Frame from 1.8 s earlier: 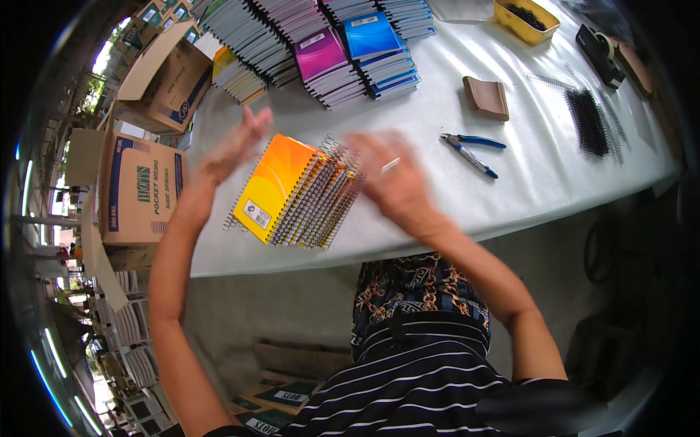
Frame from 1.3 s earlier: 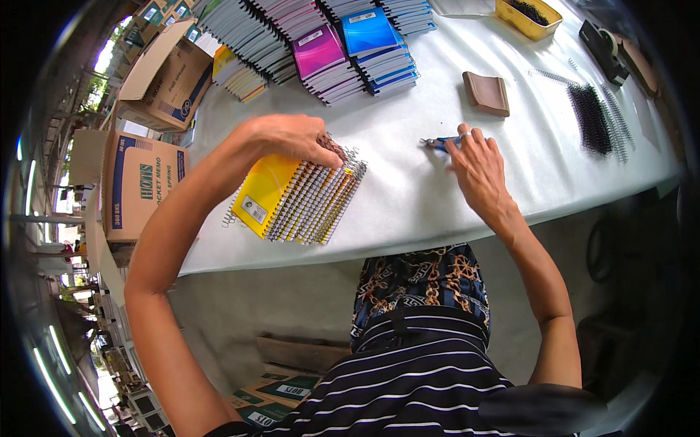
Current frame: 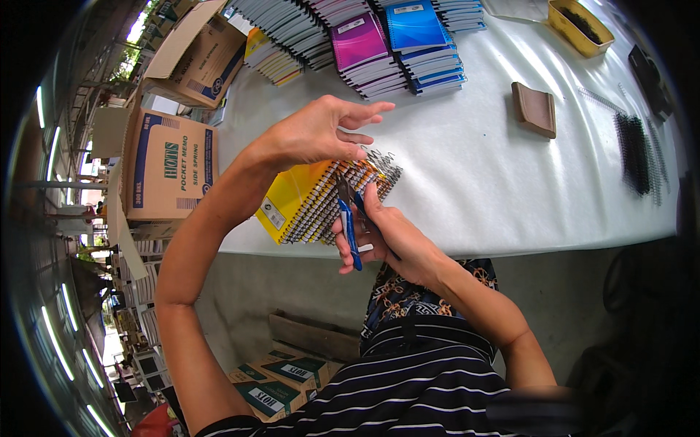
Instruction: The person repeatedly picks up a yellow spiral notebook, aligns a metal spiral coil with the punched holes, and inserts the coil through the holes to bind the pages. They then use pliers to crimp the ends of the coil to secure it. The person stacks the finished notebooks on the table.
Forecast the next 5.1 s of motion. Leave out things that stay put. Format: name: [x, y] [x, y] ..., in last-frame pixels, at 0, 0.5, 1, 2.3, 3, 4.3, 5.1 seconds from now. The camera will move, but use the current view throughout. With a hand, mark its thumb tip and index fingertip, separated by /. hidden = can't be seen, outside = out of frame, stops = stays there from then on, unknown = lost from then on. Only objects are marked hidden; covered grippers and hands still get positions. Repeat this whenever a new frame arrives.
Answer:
blue-handled pliers: [351, 214] [357, 207] [362, 210] [373, 214] [383, 208] [389, 218] [393, 221]
left hand: [363, 153]/[388, 113] [366, 161]/[394, 117] [364, 161]/[388, 118] [369, 164]/[400, 134] [376, 169]/[412, 140] [387, 174]/[398, 158] [384, 179]/[400, 161]
right hand: [371, 179]/[335, 229] [372, 178]/[343, 230] [376, 177]/[347, 228] [389, 181]/[362, 229] [396, 178]/[369, 224] [400, 189]/[373, 233] [400, 190]/[380, 234]

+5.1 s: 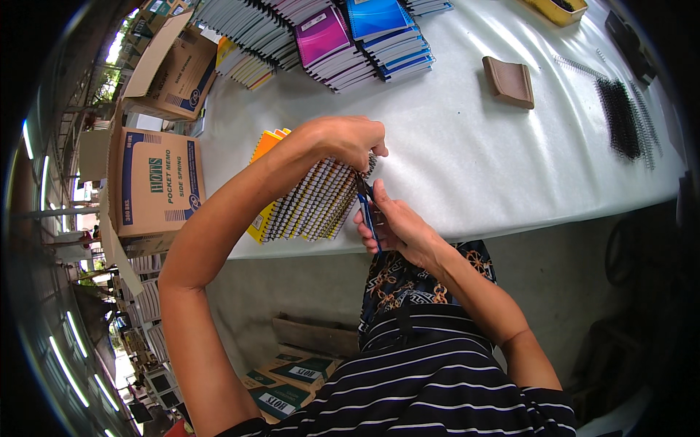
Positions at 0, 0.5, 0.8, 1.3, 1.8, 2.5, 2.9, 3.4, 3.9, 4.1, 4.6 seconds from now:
stack of yellow spiral notebooks: [306, 190] [307, 189] [305, 189] [302, 187] [302, 187] [301, 185] [301, 184] [300, 184] [301, 183] [300, 184] [292, 183]
blue-handled pliers: [367, 208] [371, 209] [372, 204] [374, 211] [376, 210] [375, 200] [377, 207] [381, 204] [380, 203] [380, 203] [446, 182]
left hand: [360, 168]/[376, 149] [355, 161]/[374, 149] [359, 160]/[374, 153] [360, 163]/[370, 159] [354, 159]/[371, 154] [368, 163]/[370, 155] [361, 156]/[378, 147] [361, 157]/[379, 147] [361, 158]/[379, 148] [362, 157]/[380, 148] [378, 160]/[396, 143]
right hand: [376, 177]/[361, 224] [383, 177]/[361, 224] [381, 173]/[364, 219] [381, 179]/[368, 225] [384, 178]/[367, 223] [378, 171]/[372, 213] [382, 171]/[367, 214] [385, 169]/[373, 211] [386, 166]/[370, 209] [384, 166]/[371, 207] [441, 155]/[444, 198]

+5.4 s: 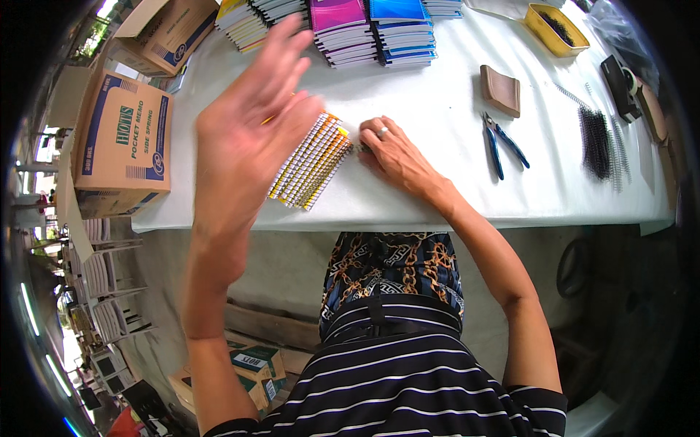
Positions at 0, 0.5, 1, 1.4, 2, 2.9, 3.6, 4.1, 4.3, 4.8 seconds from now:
stack of yellow spiral notebooks: [297, 160] [273, 164] [272, 185] [270, 142] [254, 146] [268, 140] [270, 137] stops
blue-handled pliers: [500, 142] [500, 142] [500, 142] [497, 137] [432, 157] [250, 149] [253, 160] [257, 167] [286, 147] [271, 167]
bunch of black coil offcuts: [363, 150] [473, 91] hidden hidden hidden hidden hidden hidden hidden hidden
left hand: [322, 98]/[298, 26] [300, 230]/[250, 217] [310, 221]/[269, 215] [276, 199]/[235, 185] [251, 162]/[224, 139] [278, 128]/[271, 106] [283, 130]/[268, 104] [287, 140]/[266, 103] [290, 141]/[268, 102] [292, 145]/[269, 101]
right hand: [361, 161]/[363, 141] [473, 94]/[481, 86] [566, 8]/[576, 14] [500, 161]/[516, 147] [461, 161]/[451, 140] [304, 105]/[263, 105] [308, 117]/[274, 115] [312, 125]/[279, 124] [354, 129]/[342, 111] [323, 125]/[302, 118]

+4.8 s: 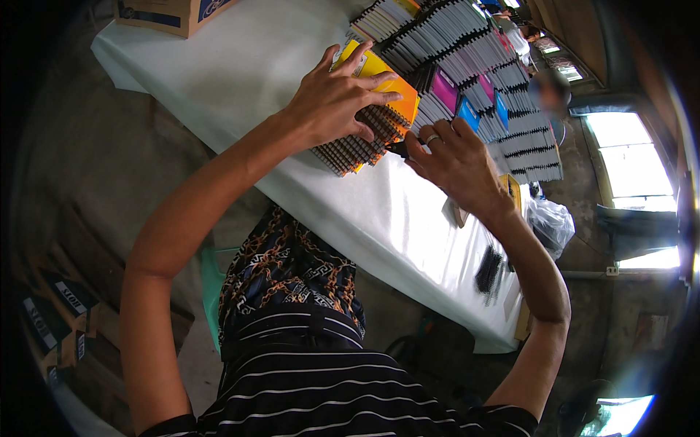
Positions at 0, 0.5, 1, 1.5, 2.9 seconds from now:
blue-handled pliers: [404, 150] [401, 156] [392, 164] [390, 167] [371, 170]
left hand: [363, 134]/[395, 98] [360, 138]/[401, 99] [358, 147]/[420, 100] [358, 153]/[416, 104] [347, 157]/[392, 105]
right hand: [424, 156]/[422, 140] [422, 163]/[416, 144] [411, 166]/[406, 152] [405, 175]/[403, 157] [391, 169]/[380, 158]

